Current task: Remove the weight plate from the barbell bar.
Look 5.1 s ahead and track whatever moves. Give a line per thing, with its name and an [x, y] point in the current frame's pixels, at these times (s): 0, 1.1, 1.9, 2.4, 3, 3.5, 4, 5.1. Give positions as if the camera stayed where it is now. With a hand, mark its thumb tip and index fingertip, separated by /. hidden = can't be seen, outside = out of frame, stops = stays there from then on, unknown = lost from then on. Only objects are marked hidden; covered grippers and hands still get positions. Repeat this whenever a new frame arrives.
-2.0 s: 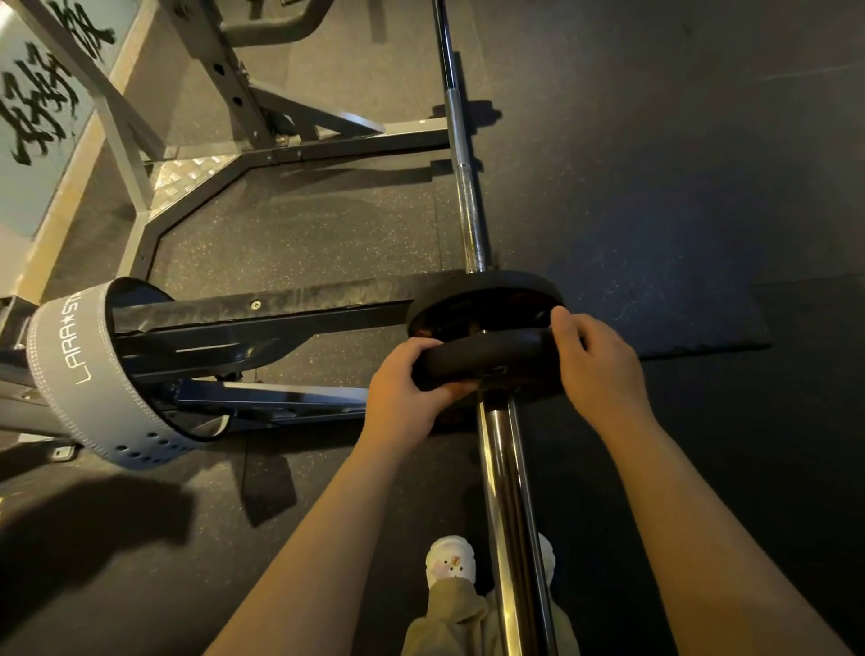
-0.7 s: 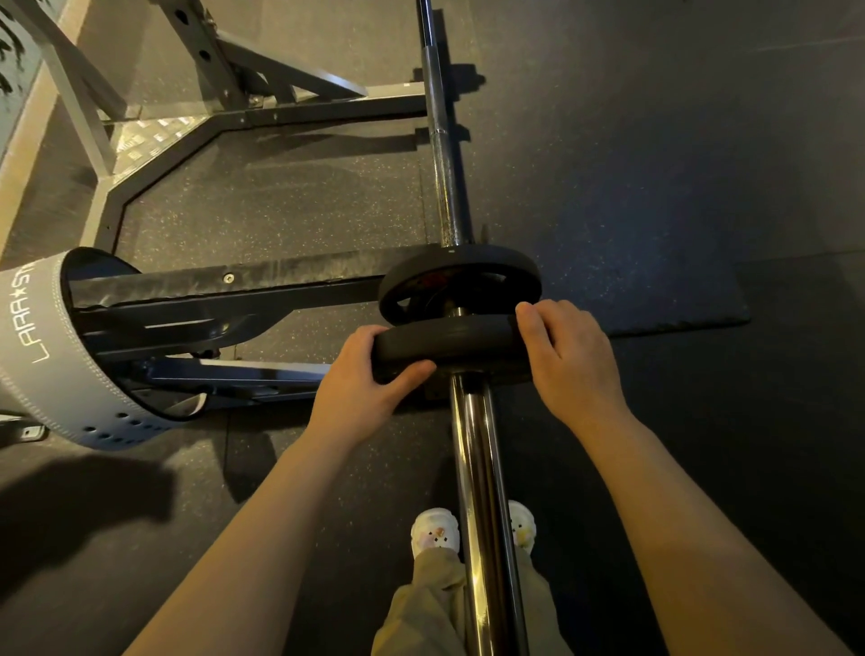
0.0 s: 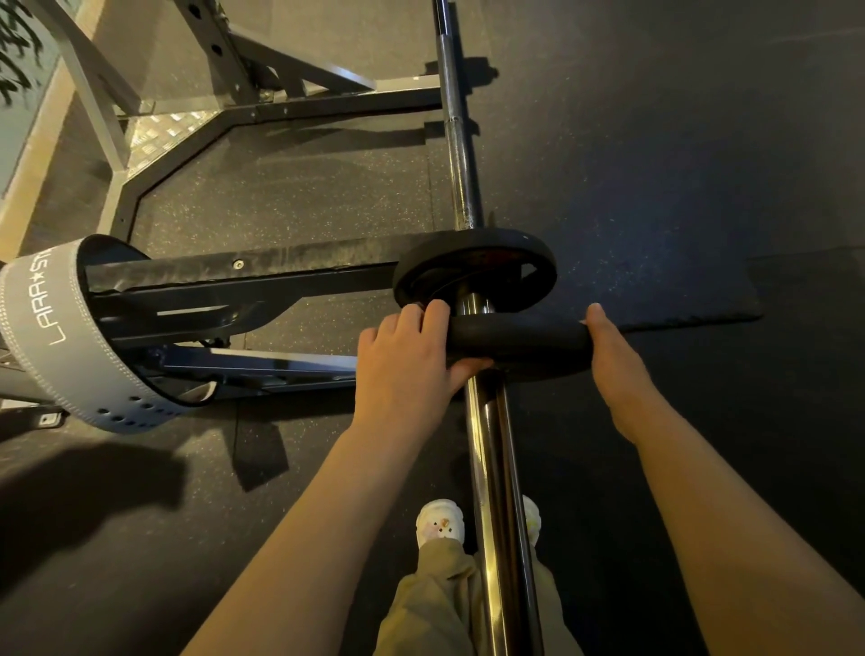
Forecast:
black weight plate: [503, 345] [512, 343] [513, 360] [485, 371] [538, 416] [515, 416] [506, 421] [520, 481]
left hand: [485, 344]/[448, 303] [503, 346]/[478, 304] [472, 360]/[453, 321] [447, 403]/[422, 370] [518, 429]/[493, 387] [513, 443]/[480, 404] [445, 355]/[458, 387] [426, 458]/[448, 469]
right hand: [594, 303]/[567, 313] [579, 295]/[557, 321] [608, 323]/[573, 343] [565, 314]/[552, 350] [613, 392]/[594, 401] [559, 340]/[540, 372] [592, 361]/[580, 404] [604, 420]/[594, 460]

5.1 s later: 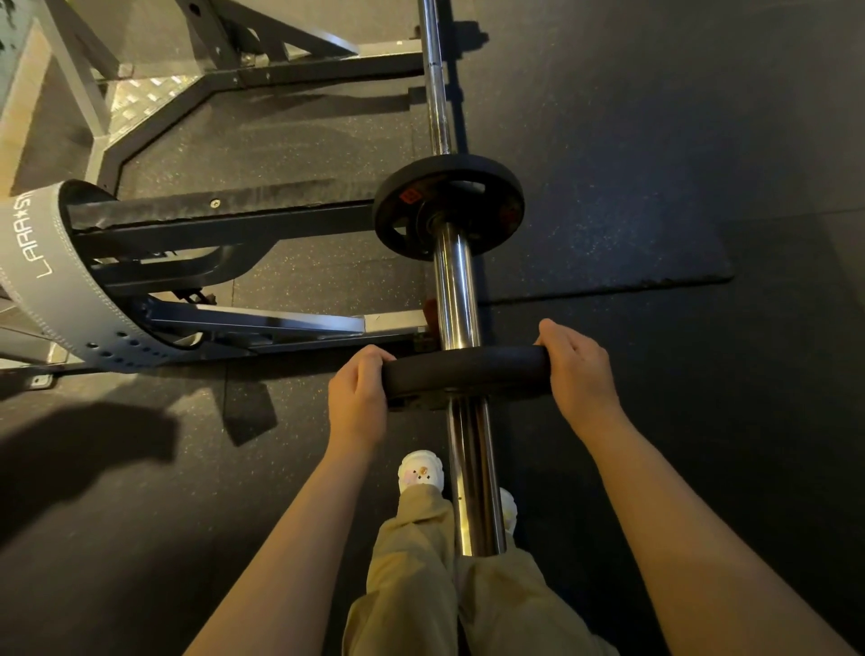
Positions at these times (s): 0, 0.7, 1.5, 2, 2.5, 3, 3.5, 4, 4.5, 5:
black weight plate: [466, 376] [470, 407] [478, 430] [486, 442] [477, 445] [462, 458] [477, 464] [461, 460] [475, 467] [478, 498]
left hand: [382, 356]/[404, 370] [379, 391]/[398, 411] [382, 415]/[402, 438] [391, 410]/[409, 439] [421, 408]/[422, 441] [399, 490]/[390, 447] [414, 470]/[417, 434] [400, 481]/[399, 442] [389, 490]/[395, 454] [390, 518]/[397, 482]
right hand: [541, 322]/[531, 356] [548, 357]/[535, 388] [553, 382]/[539, 414] [523, 424]/[532, 417] [515, 460]/[520, 414] [461, 465]/[469, 404] [532, 489]/[527, 448] [477, 478]/[478, 419] [551, 475]/[548, 445] [551, 505]/[552, 479]

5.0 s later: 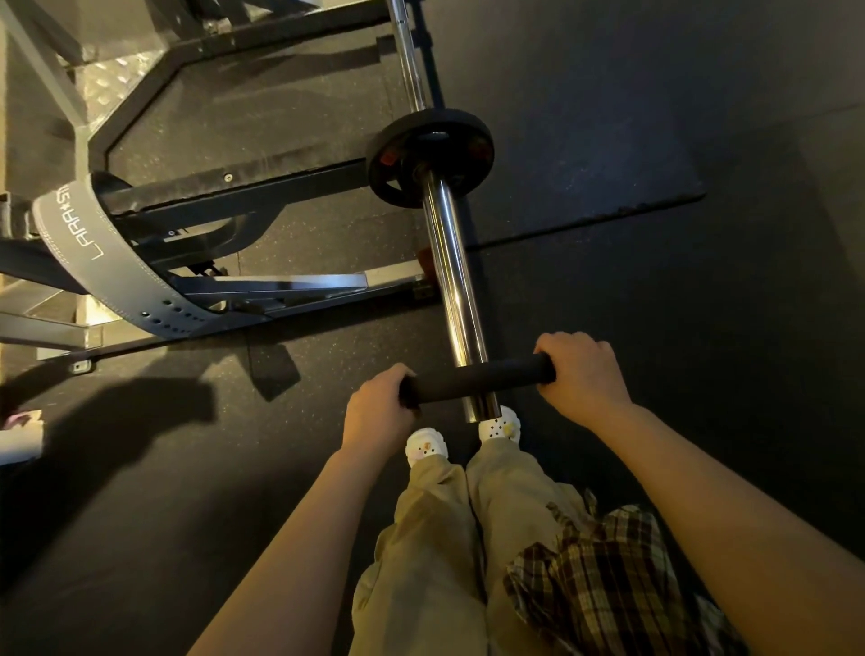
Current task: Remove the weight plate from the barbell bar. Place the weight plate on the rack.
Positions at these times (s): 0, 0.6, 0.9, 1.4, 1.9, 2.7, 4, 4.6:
black weight plate: [477, 379] [494, 373] [500, 373] [494, 374] [480, 380] [489, 419] [344, 497] outside
left hand: [415, 401]/[416, 375] [492, 387]/[487, 361] [473, 396]/[472, 365] [479, 389]/[477, 365] [428, 409]/[429, 392] [436, 446]/[442, 432] [287, 536]/[296, 509] outside
right hand: [531, 377]/[529, 358] [533, 382]/[527, 341] [540, 385]/[534, 347] [512, 391]/[512, 347] [530, 387]/[524, 359] [540, 431]/[536, 414] [406, 495]/[388, 473] outside

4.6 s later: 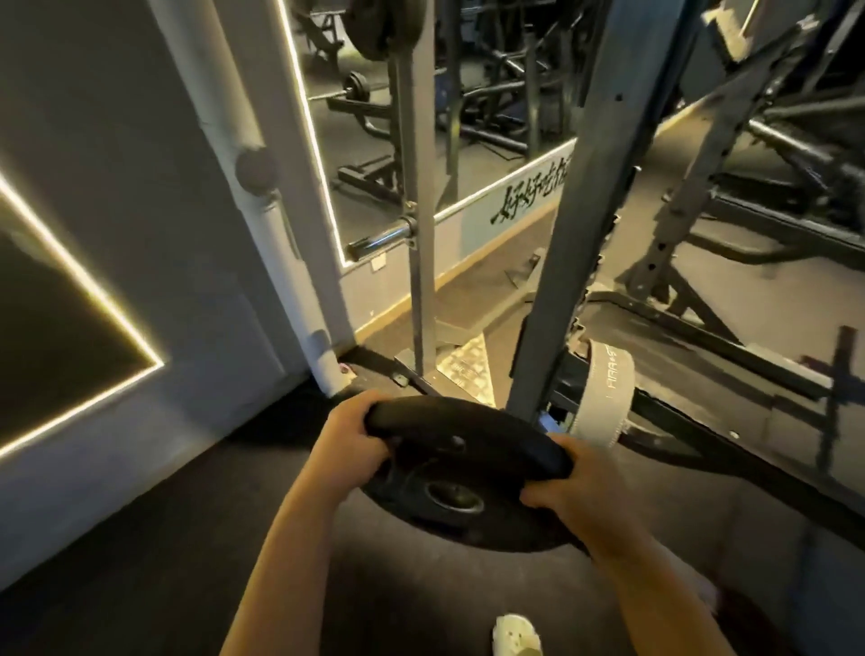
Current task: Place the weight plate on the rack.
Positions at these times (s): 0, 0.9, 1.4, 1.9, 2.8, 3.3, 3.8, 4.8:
black weight plate: [466, 475] [355, 256] [345, 250] [349, 244] [353, 244] [353, 242] [360, 244] [361, 243]
left hand: [390, 441]/[409, 412] [316, 253]/[324, 236] [324, 242]/[332, 238] [336, 234]/[340, 230] [340, 233]/[341, 228] [345, 229]/[346, 226] [358, 226]/[361, 224] [342, 235]/[351, 228]
right hand: [516, 494]/[519, 460] [378, 255]/[377, 248] [363, 247]/[368, 243] [364, 238]/[372, 237] [361, 242]/[378, 241] [361, 239]/[379, 238] [367, 255]/[386, 257] [370, 237]/[380, 231]

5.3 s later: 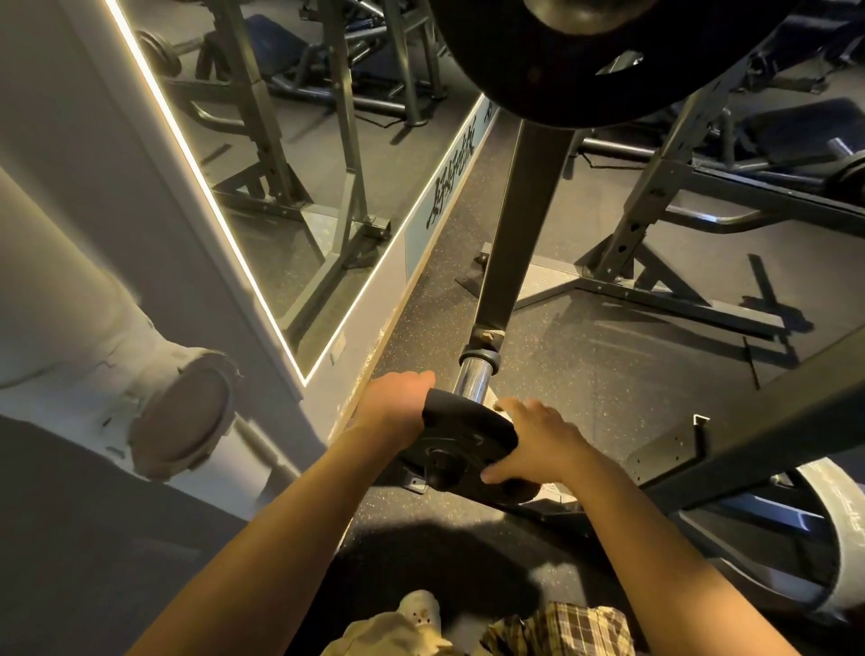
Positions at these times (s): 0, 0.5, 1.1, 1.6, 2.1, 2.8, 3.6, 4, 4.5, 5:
black weight plate: [456, 446] [448, 443] [460, 439] [459, 432] [454, 429] [460, 423] [455, 419] [464, 418] [458, 413] [469, 411]
left hand: [428, 406]/[428, 392] [375, 412]/[370, 412] [432, 378]/[404, 362] [438, 372]/[406, 354] [391, 376]/[389, 389] [457, 382]/[431, 359] [426, 369]/[403, 355] [459, 370]/[458, 340] [387, 372]/[376, 381] [436, 366]/[416, 343]
right hand: [480, 466]/[495, 403] [454, 425]/[468, 414] [444, 423]/[452, 389] [476, 424]/[506, 415] [458, 371]/[470, 374] [539, 394]/[521, 421] [496, 379]/[503, 401] [527, 376]/[519, 391] [479, 357]/[483, 383] [547, 385]/[536, 406]

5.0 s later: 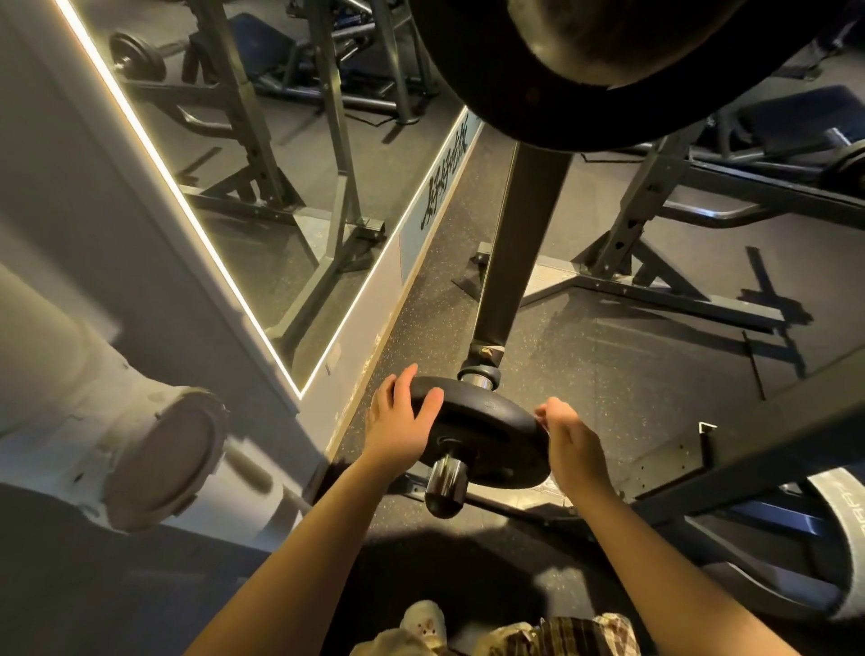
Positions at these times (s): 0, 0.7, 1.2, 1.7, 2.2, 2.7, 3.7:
black weight plate: [469, 434] [460, 432] [463, 428] [468, 426] [466, 424] [464, 418] [474, 413]
left hand: [434, 388]/[413, 363] [407, 393]/[380, 366] [434, 392]/[399, 367] [458, 428]/[446, 372] [422, 392]/[391, 375] [458, 383]/[412, 366] [438, 383]/[415, 349]
right hand: [550, 407]/[538, 427] [538, 411]/[535, 439] [471, 365]/[471, 392] [537, 423]/[538, 436] [461, 376]/[476, 370] [489, 392]/[511, 392] [521, 404]/[524, 401]

